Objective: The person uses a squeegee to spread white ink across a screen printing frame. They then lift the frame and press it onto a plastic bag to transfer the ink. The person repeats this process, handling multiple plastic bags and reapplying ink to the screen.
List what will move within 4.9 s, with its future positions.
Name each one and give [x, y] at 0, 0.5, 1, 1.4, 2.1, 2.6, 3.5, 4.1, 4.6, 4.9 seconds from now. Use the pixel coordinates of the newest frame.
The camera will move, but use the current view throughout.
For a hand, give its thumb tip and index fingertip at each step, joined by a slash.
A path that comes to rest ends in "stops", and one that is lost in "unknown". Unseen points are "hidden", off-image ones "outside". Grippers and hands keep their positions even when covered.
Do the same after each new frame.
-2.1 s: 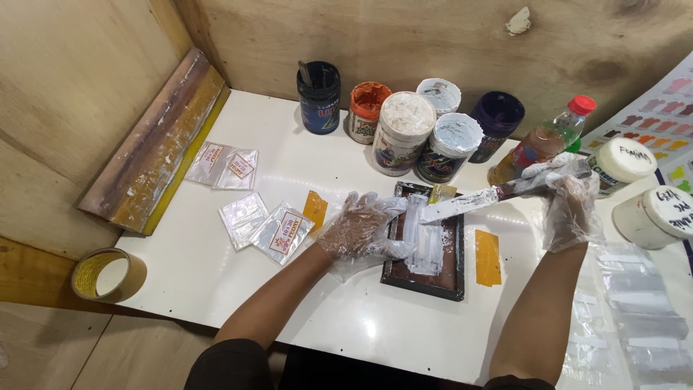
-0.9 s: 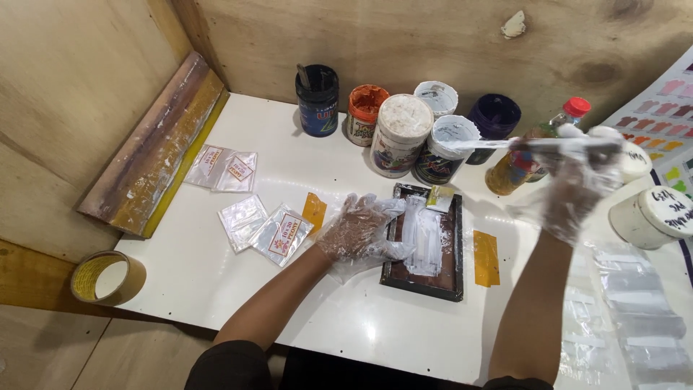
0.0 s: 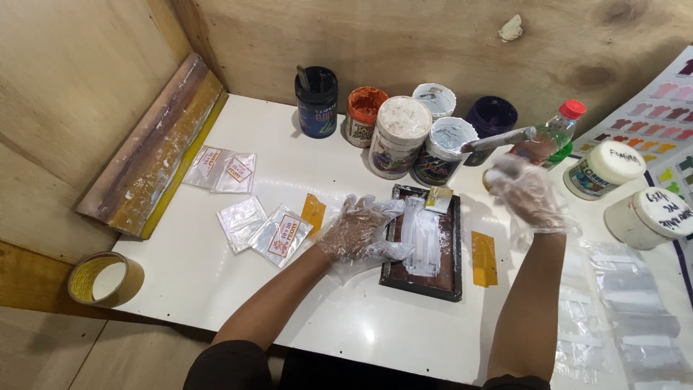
small yellow squeegee: [439, 199] [436, 198] [418, 207] [420, 226] [418, 247] [430, 194] [437, 190] stops
black screen printing frame: [422, 242] [422, 242] [424, 242] [423, 241] [422, 242] [425, 241] [424, 244] [424, 244] [434, 239] [451, 233]
strip of clear plastic bags: hidden hidden hidden hidden hidden hidden [366, 245] [367, 227] [374, 228] [382, 230]
left hand: [385, 246]/[394, 215] [380, 239]/[393, 218] [385, 243]/[392, 215] [385, 244]/[392, 216] [380, 244]/[389, 217] [382, 243]/[389, 216] [385, 234]/[372, 212] [332, 210]/[330, 206] [330, 208]/[328, 209] [337, 211]/[333, 212]
right hand: [484, 173]/[492, 170] [444, 192]/[442, 184] [420, 215]/[420, 212] [421, 240]/[424, 237] [427, 251]/[429, 248] [440, 198]/[442, 192] [451, 228]/[462, 211] [452, 239]/[465, 229] [455, 233]/[468, 229] [468, 231]/[478, 228]

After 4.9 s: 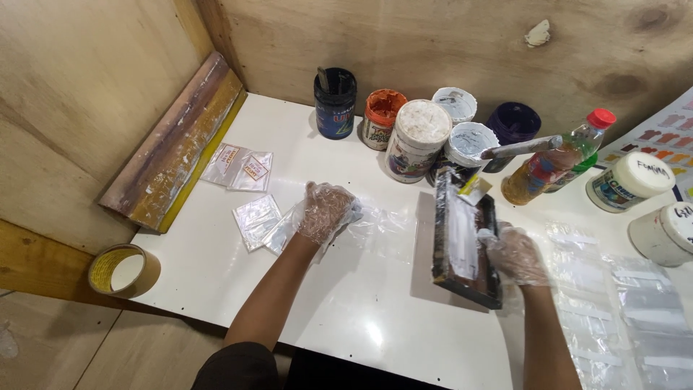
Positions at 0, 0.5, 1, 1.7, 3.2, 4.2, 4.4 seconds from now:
small yellow squeegee: [473, 190] [473, 190] [473, 190] [473, 190] [370, 233] [367, 205] [378, 196]
black screen printing frame: [466, 239] [469, 243] [403, 238] [400, 240] stops
strip of clear plastic bags: [395, 234] [399, 229] [352, 233] [350, 233] [474, 247] hidden hidden
left hand: [350, 213]/[346, 213] [358, 213]/[347, 204] [352, 210]/[349, 209] [349, 204]/[347, 207] [372, 238]/[374, 201] [381, 240]/[373, 208] [382, 239]/[373, 210]
right hand: [483, 238]/[493, 236] [495, 233]/[506, 232] [424, 239]/[443, 216] [422, 226]/[436, 213] [405, 236]/[405, 231] [415, 199]/[418, 193] [412, 188]/[413, 182]

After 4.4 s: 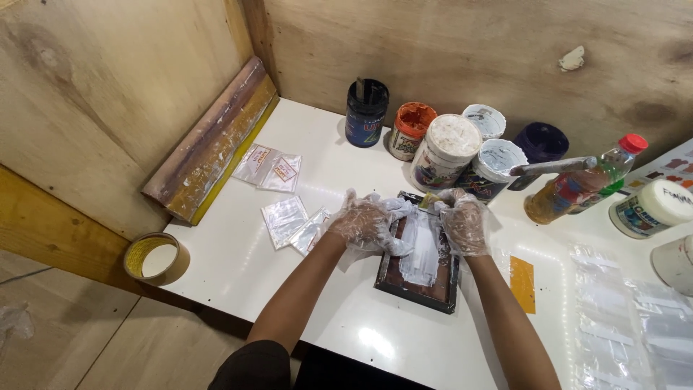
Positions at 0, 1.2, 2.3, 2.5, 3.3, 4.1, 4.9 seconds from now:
small yellow squeegee: [431, 203] [450, 200] [450, 200] [450, 200] [450, 200] [450, 200] [387, 204]
black screen printing frame: [419, 251] [419, 251] [480, 247] [471, 246] [388, 234] stops
strip of clear plastic bags: hidden [378, 232] [400, 239] [391, 239] [451, 246] stops
left hand: [405, 248]/[395, 219] [370, 218]/[369, 219] [370, 223]/[370, 218] [371, 218]/[369, 217] [361, 185]/[358, 186] [359, 216]/[372, 191] [366, 214]/[366, 200]
right hand: [435, 201]/[435, 195] [453, 236]/[463, 231] [496, 233]/[504, 222] [498, 228]/[506, 218] [423, 221]/[433, 221] [418, 208]/[431, 206] [398, 218]/[406, 211]

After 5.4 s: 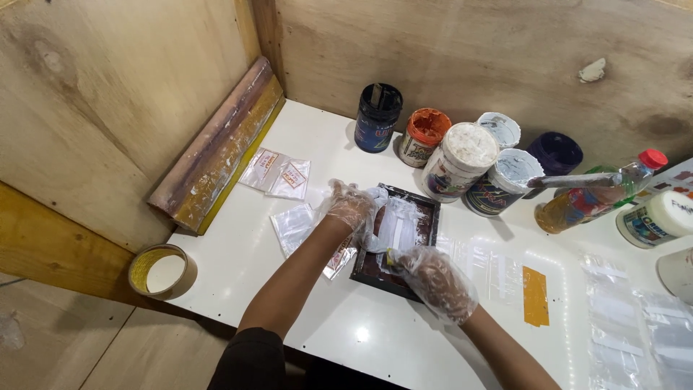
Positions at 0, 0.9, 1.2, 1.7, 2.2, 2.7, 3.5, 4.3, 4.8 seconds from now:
small yellow squeegee: [393, 260] [411, 196] [356, 172] stops
black screen printing frame: [396, 242] [399, 243] [399, 242] [396, 240] [385, 237] [386, 232] [337, 212] stops
strip of clear plastic bags: [479, 264] [479, 264] [479, 264] [479, 264] [478, 264] [481, 264] [456, 258] [456, 260] [450, 261]
left hand: [370, 219]/[373, 204] [376, 220]/[377, 203] [375, 219]/[375, 211] [372, 195]/[370, 189] [363, 202]/[358, 199] [371, 205]/[363, 200] [318, 180]/[320, 169] [407, 205]/[410, 170] [410, 225]/[419, 201]
right hand: [395, 279]/[407, 267] [416, 191]/[419, 193] [445, 204]/[449, 196] [530, 240]/[529, 239] [515, 253]/[518, 245] [517, 253]/[523, 253] [520, 229]/[515, 252] [540, 236]/[537, 256] [527, 272]/[531, 248]

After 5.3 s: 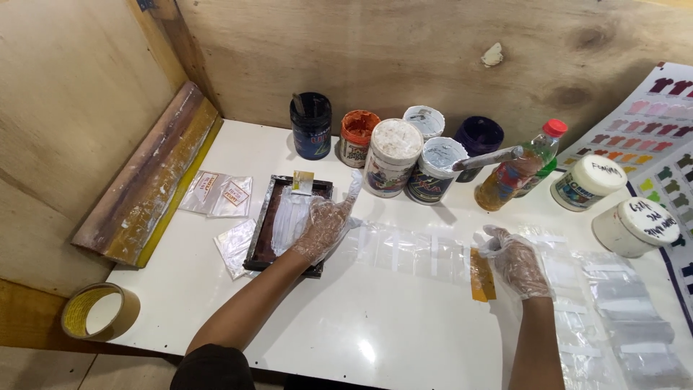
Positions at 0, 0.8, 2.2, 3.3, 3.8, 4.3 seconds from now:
black screen printing frame: [289, 225] [289, 225] [289, 225] [289, 225] [289, 225] [300, 240]
strip of clear plastic bags: [409, 252] [446, 253] [554, 301] [544, 304] [562, 312] [562, 312]
left hand: [345, 218]/[357, 194] [383, 218]/[385, 201] [562, 224]/[564, 215] [524, 222]/[530, 202] [494, 247]/[484, 221] [310, 198]/[300, 191]
right hand: [482, 229]/[485, 241] [488, 248]/[493, 229] [602, 387]/[586, 373] outside [496, 225]/[498, 222] [343, 223]/[347, 215]

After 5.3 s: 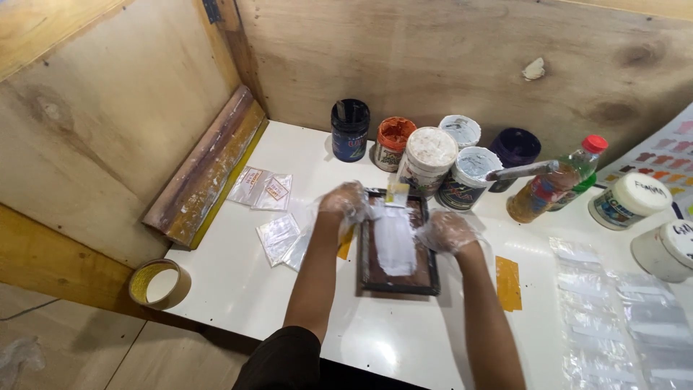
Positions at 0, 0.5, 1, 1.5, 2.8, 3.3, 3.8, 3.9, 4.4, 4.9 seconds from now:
black screen printing frame: [397, 242] [474, 280] [509, 277] [490, 268] stops
folded clear plastic bags: [278, 237] [278, 237] [278, 237] [277, 226] [282, 239] [289, 241] [292, 240] [296, 230] [375, 185] [397, 190]
left hand: [368, 191]/[364, 195] [399, 226]/[384, 222] [323, 194]/[312, 190] [248, 208]/[249, 188] [247, 143]/[258, 143] [189, 142]/[197, 123] [227, 139]/[216, 124] [234, 133]/[224, 121] [358, 217]/[344, 201] [373, 258]/[373, 253]
right hand: [420, 239]/[432, 235] [490, 279]/[502, 271] [529, 271]/[534, 268] [435, 231]/[436, 217] [288, 226]/[292, 214] [298, 229]/[304, 219] [305, 217]/[307, 219] [315, 212]/[309, 208] [391, 172]/[392, 160] [424, 172]/[420, 159]

